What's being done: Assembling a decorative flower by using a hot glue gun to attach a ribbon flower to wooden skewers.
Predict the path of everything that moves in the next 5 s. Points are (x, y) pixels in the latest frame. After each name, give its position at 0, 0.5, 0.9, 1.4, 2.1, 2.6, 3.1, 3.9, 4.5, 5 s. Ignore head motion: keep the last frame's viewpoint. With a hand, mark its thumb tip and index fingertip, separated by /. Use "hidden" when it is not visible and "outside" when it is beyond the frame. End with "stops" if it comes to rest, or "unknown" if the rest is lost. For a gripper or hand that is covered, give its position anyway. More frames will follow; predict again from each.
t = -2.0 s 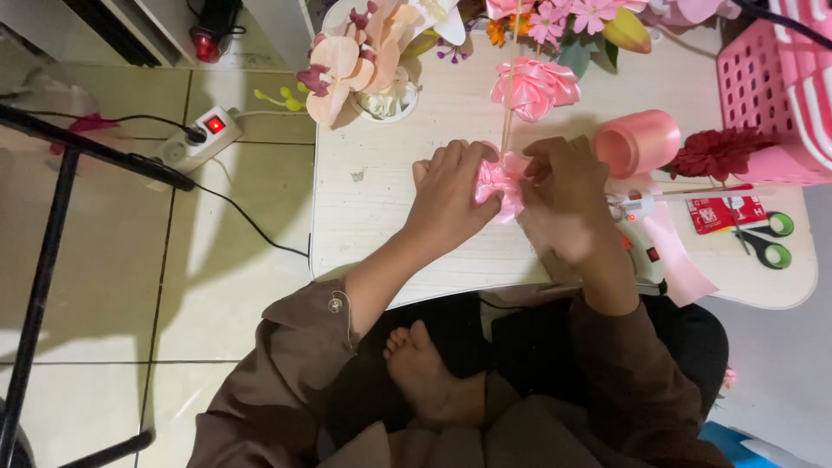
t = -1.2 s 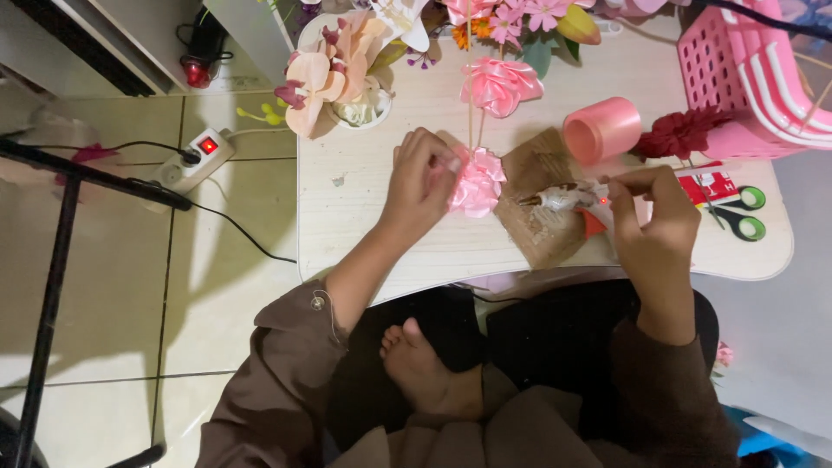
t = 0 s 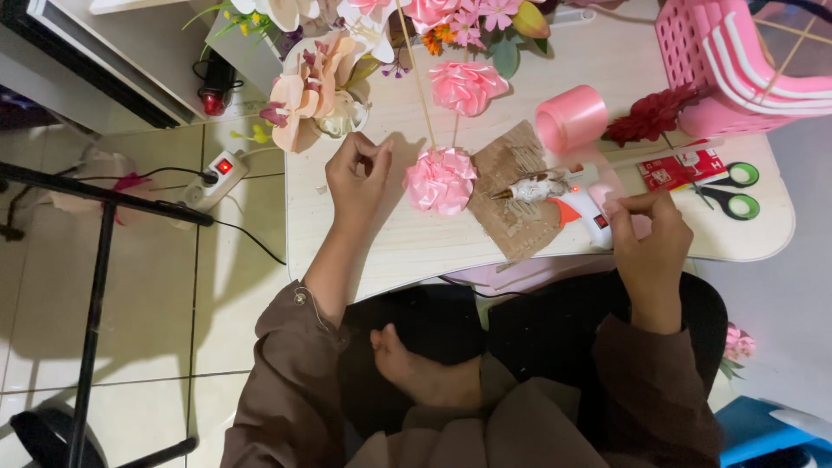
pink ribbon rose on a wooden skewer: (439, 181) (439, 181) (440, 183) (443, 204) (444, 206) (444, 205) (429, 182) (425, 171) stops
white hot glue gun: (567, 191) (571, 192) (569, 192) (564, 190) (572, 189) (546, 162) (522, 176) (525, 179) (522, 178) (540, 170)
left hand: (388, 143)/(370, 169) (417, 122)/(409, 75) (431, 127)/(431, 124) (424, 176)/(421, 172) (416, 199)/(438, 198) (430, 208)/(434, 206) (408, 196)/(406, 196) (406, 200)/(408, 201) (415, 202)/(408, 208) (420, 202)/(414, 206)
right hand: (615, 205)/(623, 208) (570, 225)/(610, 195) (568, 224)/(605, 200) (548, 236)/(589, 204) (569, 228)/(604, 201) (551, 203)/(583, 162) (529, 210)/(561, 178) (539, 205)/(564, 187) (536, 207)/(563, 185) (544, 208)/(584, 179)

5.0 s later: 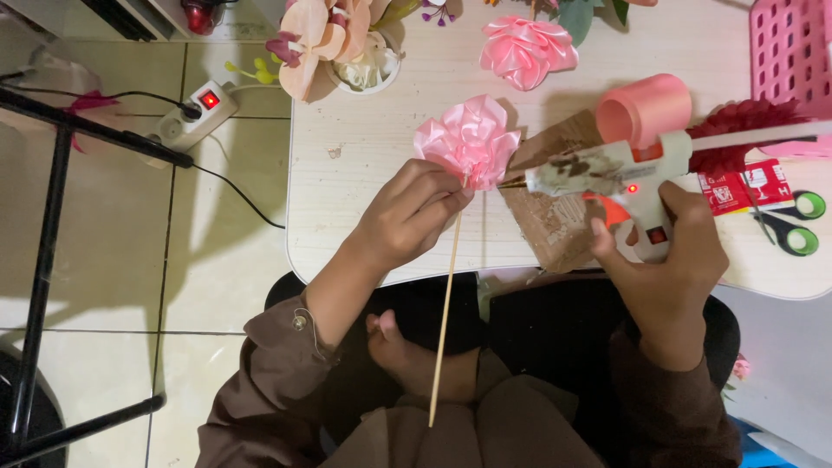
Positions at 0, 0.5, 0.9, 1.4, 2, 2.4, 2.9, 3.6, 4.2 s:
pink ribbon rose on a wooden skewer: (468, 143) (450, 125) (453, 128) (480, 149) (482, 161) (481, 164) (482, 165) (481, 162) (479, 169)
white hot glue gun: (619, 175) (623, 199) (582, 184) (589, 180) stops
left hand: (467, 194)/(460, 198) (448, 185)/(442, 191) (462, 194)/(455, 205) (477, 216)/(480, 220) (482, 222)/(481, 229) (481, 224)/(482, 232) (482, 226)/(482, 231) (482, 223)/(482, 229) (463, 204)/(463, 194)
right hand: (602, 216)/(663, 192) (616, 247)/(662, 205) (556, 233)/(615, 192) (506, 214)/(522, 186) (501, 209)/(511, 188) (510, 196)/(511, 195) (518, 192)/(512, 197) (512, 193)/(532, 197) (679, 218)/(679, 227)

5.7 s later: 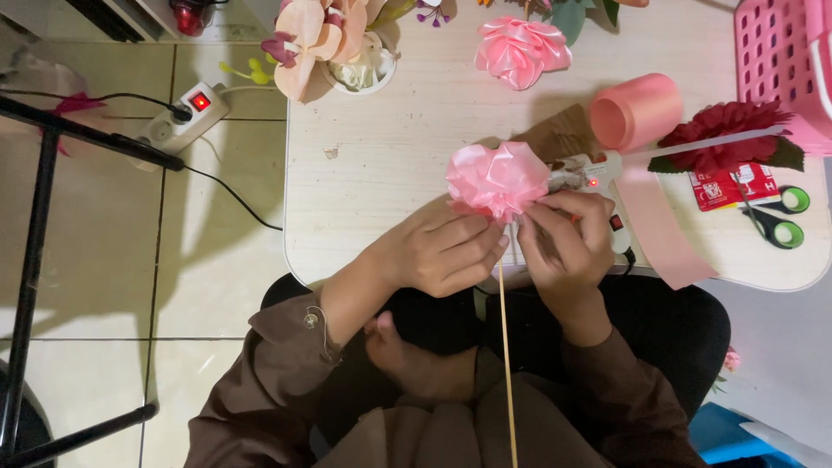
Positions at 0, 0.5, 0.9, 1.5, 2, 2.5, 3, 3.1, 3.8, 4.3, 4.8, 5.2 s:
pink ribbon rose on a wooden skewer: (498, 181) (495, 183) (494, 183) (501, 184) (480, 178) (453, 170) (455, 179) (455, 177) (459, 179) (460, 185) (459, 199) (456, 203)
white hot glue gun: (590, 178) (590, 178) (590, 178) (590, 178) (590, 178) (590, 178) (584, 183) (584, 181) (589, 183) (619, 187) (593, 214) (564, 222)
left hand: (504, 238)/(495, 250) (505, 242)/(495, 251) (505, 241)/(493, 252) (505, 243)/(492, 254) (481, 234)/(490, 226) (430, 173)/(435, 170) (415, 178)/(427, 147) (418, 176)/(429, 154) (430, 172)/(448, 151) (426, 179)/(449, 157) (435, 187)/(444, 180) (441, 193)/(443, 188)
right hand: (521, 203)/(527, 207) (523, 209)/(525, 212) (519, 211)/(525, 208) (524, 214)/(531, 204) (592, 225)/(595, 229) (651, 230)/(629, 236) (574, 223)/(617, 197) (573, 226)/(614, 199) (564, 227)/(612, 199) (590, 234)/(636, 213) (566, 252)/(622, 231) (537, 251)/(597, 239)

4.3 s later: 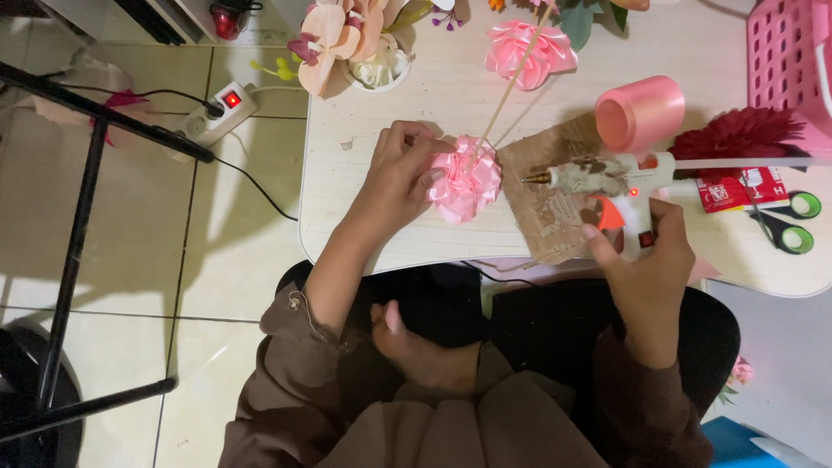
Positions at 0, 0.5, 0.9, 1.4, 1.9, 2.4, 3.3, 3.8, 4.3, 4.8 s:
pink ribbon rose on a wooden skewer: (464, 178) (462, 191) (459, 194) (460, 197) (462, 200) (465, 202) (469, 205) stops
white hot glue gun: (616, 183) (589, 207) (561, 215) (556, 212) (550, 211) (546, 210) (562, 211) (632, 193) (676, 188) (739, 190)
left hand: (432, 171)/(454, 150) (440, 179)/(448, 172) (445, 185)/(447, 180) (449, 183)/(450, 182) (448, 178)/(451, 181) (451, 185)/(453, 183) (448, 196)/(450, 199) (440, 202)/(452, 202) (445, 212)/(452, 207) (445, 210)/(457, 204)
right hand: (590, 231)/(636, 211) (566, 247)/(619, 227) (537, 245)/(595, 235) (538, 243)/(590, 236) (540, 241)/(585, 231) (541, 242)/(580, 232) (541, 253)/(594, 232) (608, 241)/(651, 220) (640, 232)/(686, 226) (692, 236)/(736, 237)

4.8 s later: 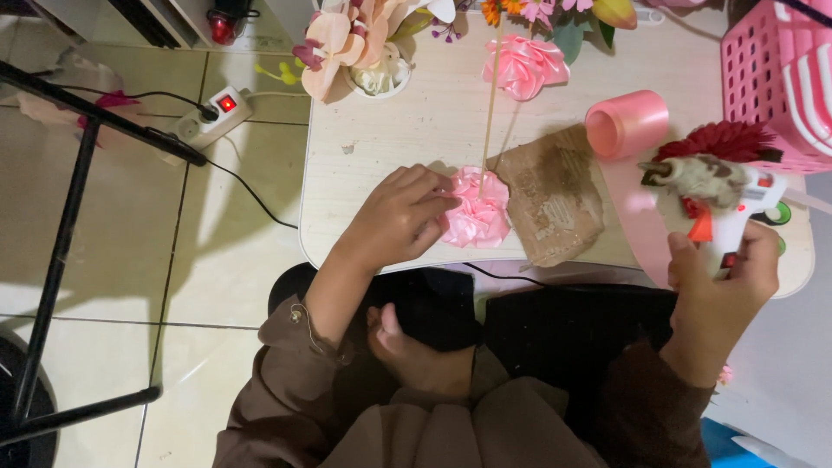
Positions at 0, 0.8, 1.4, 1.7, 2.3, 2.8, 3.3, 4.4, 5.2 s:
white hot glue gun: (722, 192) (558, 217) (539, 215) (538, 215) (542, 220) (582, 209) (578, 193) (588, 236) (588, 236)
left hand: (446, 210)/(457, 204) (447, 199)/(452, 195) (447, 200)/(446, 198) (447, 201)/(445, 198) (444, 202)/(443, 201) (428, 196)/(432, 210) (436, 208)/(447, 213) (467, 235)/(456, 207) (472, 230)/(458, 209)
right hand: (677, 236)/(718, 237) (540, 253)/(596, 234) (536, 245)/(576, 230) (538, 245)/(577, 229) (539, 251)/(581, 236) (568, 252)/(610, 234) (563, 226)/(609, 215) (496, 195)/(501, 211) (500, 183)/(499, 199)

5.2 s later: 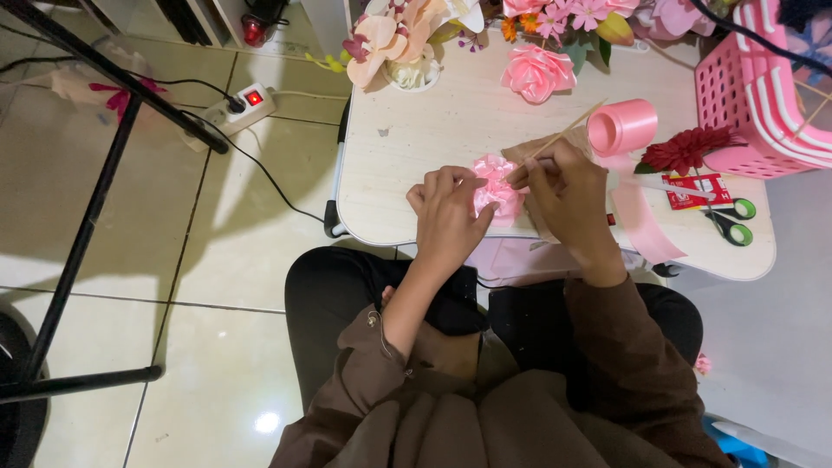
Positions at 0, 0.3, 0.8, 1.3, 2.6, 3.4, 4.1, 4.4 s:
pink ribbon rose on a wooden skewer: (497, 189) (498, 187) (493, 192) (524, 160) (498, 105) (504, 164) (467, 186) (480, 194)
left hand: (494, 207)/(483, 188) (493, 207)/(477, 168) (482, 203)/(463, 176) (471, 246)/(489, 246) (482, 172)/(486, 167) (487, 161)/(479, 144) (467, 161)/(455, 154) (462, 152)/(460, 158)
right hand: (527, 159)/(525, 173) (527, 161)/(526, 173) (531, 170)/(528, 182) (541, 225)/(545, 230) (717, 461)/(703, 450) unknown

